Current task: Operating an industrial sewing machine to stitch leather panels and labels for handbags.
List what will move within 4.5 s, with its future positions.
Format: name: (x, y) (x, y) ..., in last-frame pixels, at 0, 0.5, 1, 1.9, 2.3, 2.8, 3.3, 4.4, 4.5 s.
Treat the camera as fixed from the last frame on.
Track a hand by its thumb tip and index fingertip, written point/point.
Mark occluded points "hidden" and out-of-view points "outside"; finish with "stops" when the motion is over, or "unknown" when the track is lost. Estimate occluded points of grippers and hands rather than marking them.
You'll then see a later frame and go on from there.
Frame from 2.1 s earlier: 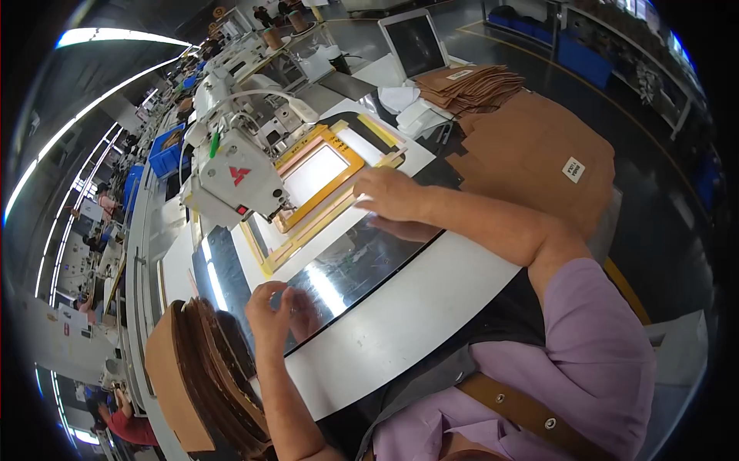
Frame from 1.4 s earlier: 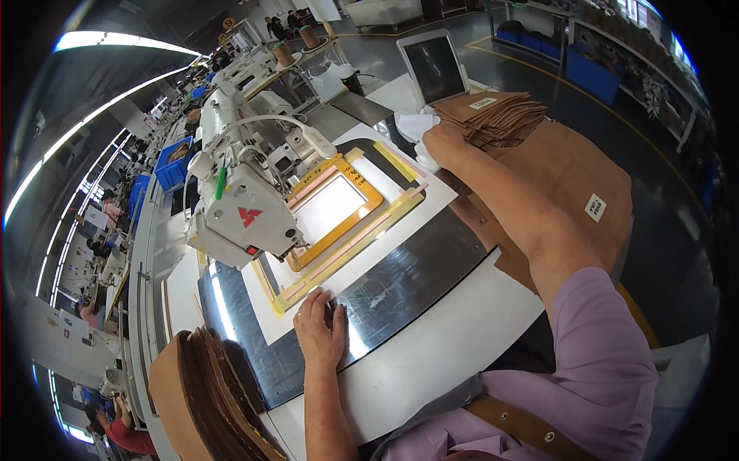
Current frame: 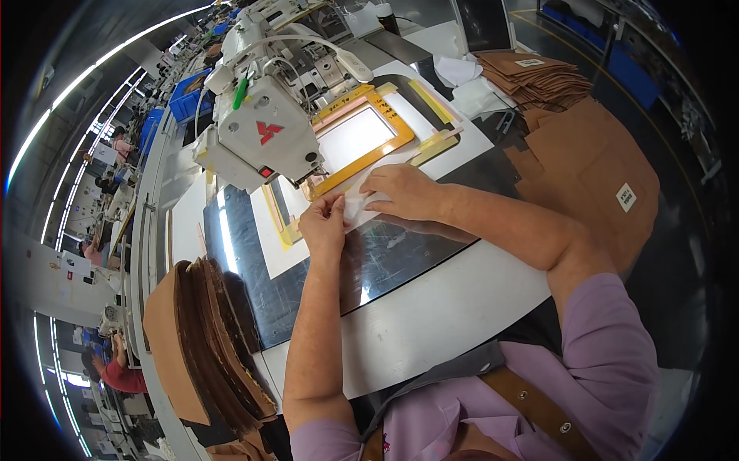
thin white backing patch: (357, 207) (353, 194) (356, 186) hidden hidden hidden hidden hidden hidden
left hand: (345, 198)/(344, 197) (331, 199)/(330, 197) (372, 208)/(341, 181) (370, 209)/(338, 183) (370, 205)/(336, 184) (371, 210)/(338, 186) (366, 204)/(330, 186) (183, 352)/(178, 350) (182, 351)/(177, 351)
right hand: (370, 210)/(368, 195) (377, 223)/(370, 183) (370, 219)/(367, 172) (386, 192)/(394, 156) (384, 194)/(392, 154) (382, 194)/(393, 156) (388, 174)/(414, 134) (416, 144)/(429, 121) (416, 144)/(429, 121)

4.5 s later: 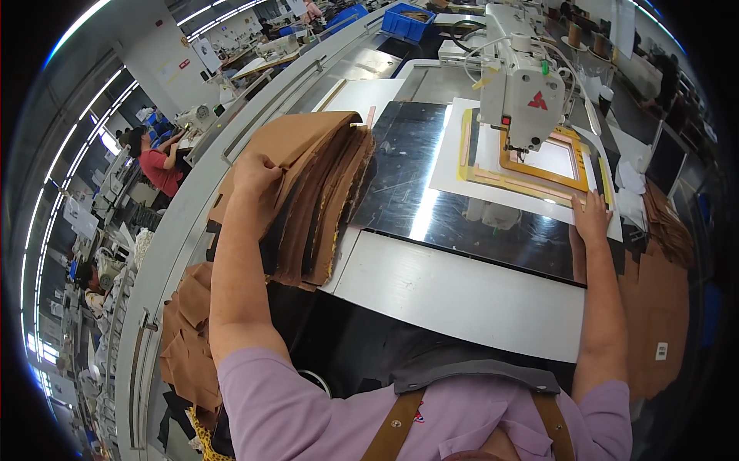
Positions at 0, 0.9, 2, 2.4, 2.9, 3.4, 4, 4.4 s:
large brown leather panel: (286, 144) (531, 246) (527, 258) (528, 246) (534, 179) (549, 171) (547, 164) (543, 164)
left hand: (279, 173)/(275, 170) (490, 297)/(496, 280) (479, 190)/(467, 169) (480, 168)/(475, 154) (493, 135)/(492, 128) (486, 160)/(481, 148) (482, 168)/(477, 148) (465, 170)/(467, 147)
right hand: (575, 199)/(591, 194) (522, 218)/(523, 189) (577, 209)/(586, 214) (583, 194)/(585, 200) (577, 145)/(576, 147) (590, 181)/(596, 169) (592, 201)/(600, 186) (588, 208)/(595, 185)

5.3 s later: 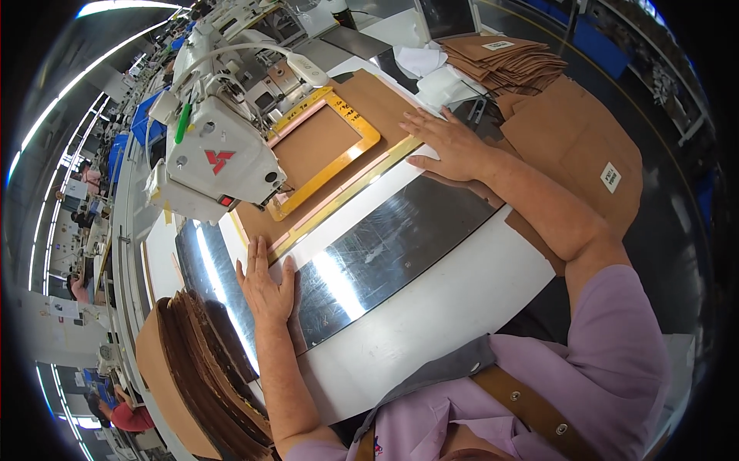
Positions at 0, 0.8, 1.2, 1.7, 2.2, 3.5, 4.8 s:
large brown leather panel: (323, 150) (317, 151) (316, 157) (312, 156) (364, 108) stops
small brown pocket piece with label: (488, 48) (488, 48) (488, 48) (488, 48) (488, 48) (369, 221) (320, 166)
left hand: (287, 259)/(262, 238) (284, 254)/(266, 237) (285, 256)/(266, 239) (283, 255)/(257, 238) (275, 264)/(265, 256) (328, 215)/(304, 200) (270, 166)/(264, 173)
right hand: (413, 159)/(406, 125) (415, 154)/(410, 125) (416, 153)/(411, 122) (414, 148)/(413, 117) (434, 92)/(440, 87) (324, 192)/(325, 180) (306, 134)/(311, 128)

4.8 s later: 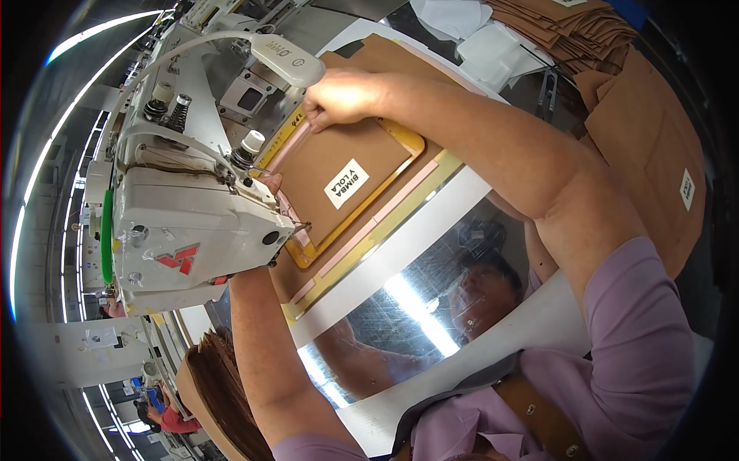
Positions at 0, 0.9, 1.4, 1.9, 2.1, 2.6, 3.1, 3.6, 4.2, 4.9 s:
large brown leather panel: (375, 190) (375, 190) (375, 190) (375, 190) (375, 190) (375, 190) (375, 190) (375, 190) (375, 190) (399, 79)
small brown pocket piece with label: (341, 175) (334, 171) (337, 170) (324, 200) (332, 203) (343, 196) (348, 190) (347, 110) (348, 107) (352, 178)
left hand: (277, 179)/(272, 189) (272, 178)/(269, 181) (283, 187)/(275, 176) (307, 225)/(295, 208) (314, 227)/(299, 213) (323, 251)/(316, 236) (355, 268)/(325, 238) (378, 250)/(329, 219) (379, 239)/(324, 218) (384, 230)/(326, 211)
right hand: (315, 134)/(320, 124) (343, 99)/(343, 98) (339, 93)/(342, 94) (308, 201)/(291, 177) (306, 202)/(292, 177) (314, 212)/(287, 173) (319, 211)/(288, 172) (323, 205)/(295, 167) (318, 201)/(295, 165) (310, 193)/(295, 165)

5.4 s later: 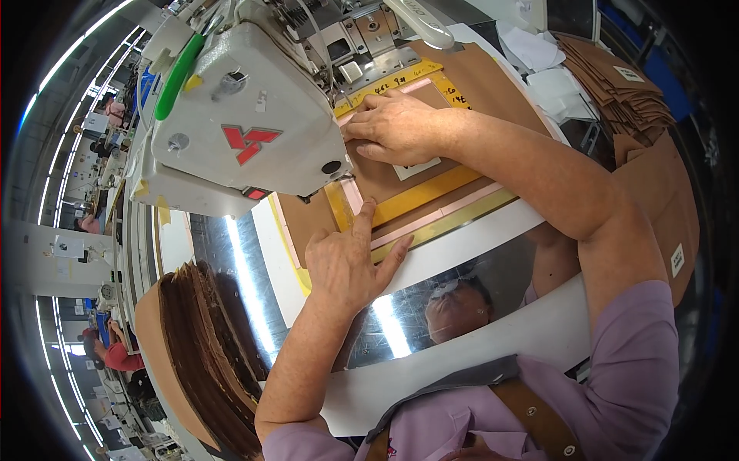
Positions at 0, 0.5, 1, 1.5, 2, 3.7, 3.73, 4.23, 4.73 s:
large brown leather panel: (479, 92) (494, 112) (405, 204) (412, 195) (413, 191) (359, 219) (358, 220) (365, 223) (365, 227)
small brown pocket piece with label: (393, 173) (398, 201) (408, 221) (414, 198) (409, 197) (344, 226) (343, 227) (352, 237) (356, 240)
left hand: (405, 239)/(368, 203) (418, 280)/(380, 232) (424, 299)/(394, 251) (419, 238)/(382, 190) (410, 238)/(376, 189) (349, 239)/(314, 205) (348, 238)/(317, 203) (373, 229)/(365, 184) (380, 238)/(367, 204)
right hand: (360, 154)/(348, 136) (379, 183)/(363, 165) (395, 214)/(373, 188) (438, 207)/(429, 157) (434, 211)/(425, 155) (388, 238)/(381, 184) (387, 238)/(380, 184) (417, 285)/(413, 262) (422, 288)/(413, 266)

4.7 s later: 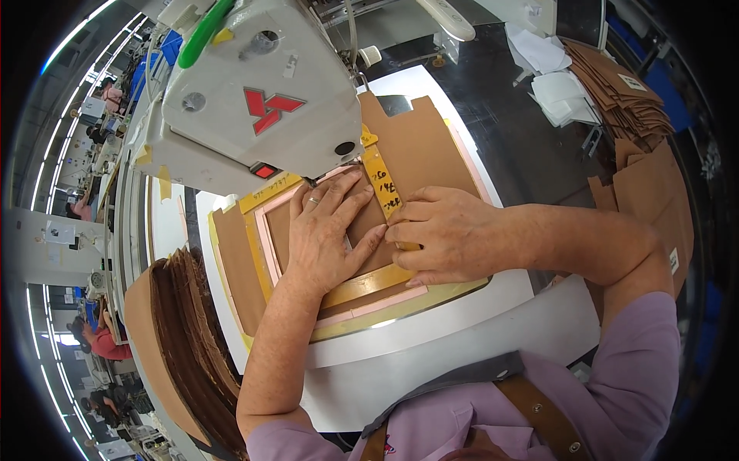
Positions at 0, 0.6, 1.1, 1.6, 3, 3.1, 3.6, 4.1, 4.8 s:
large brown leather panel: (364, 217) (360, 211) (353, 191) (345, 175) (330, 150) (341, 141) (392, 116) (521, 157) (619, 237)
small brown pocket piece with label: (352, 230) (350, 222) (341, 203) (321, 188) (326, 146) (336, 134) (376, 106) (490, 147) (614, 212)
left hand: (376, 230)/(364, 195) (377, 228)/(364, 181) (368, 223)/(364, 194) (354, 219)/(351, 186) (263, 220)/(244, 205) (277, 214)/(259, 200) (302, 184)/(293, 192) (439, 274)/(426, 288) (483, 310)/(479, 299)
right hand: (418, 282)/(410, 260) (411, 274)/(400, 249) (397, 250)/(388, 216) (390, 209)/(377, 174) (427, 131)/(440, 87) (441, 123)/(453, 88) (479, 99)/(487, 100) (592, 94)/(587, 92) (637, 147)/(639, 142)

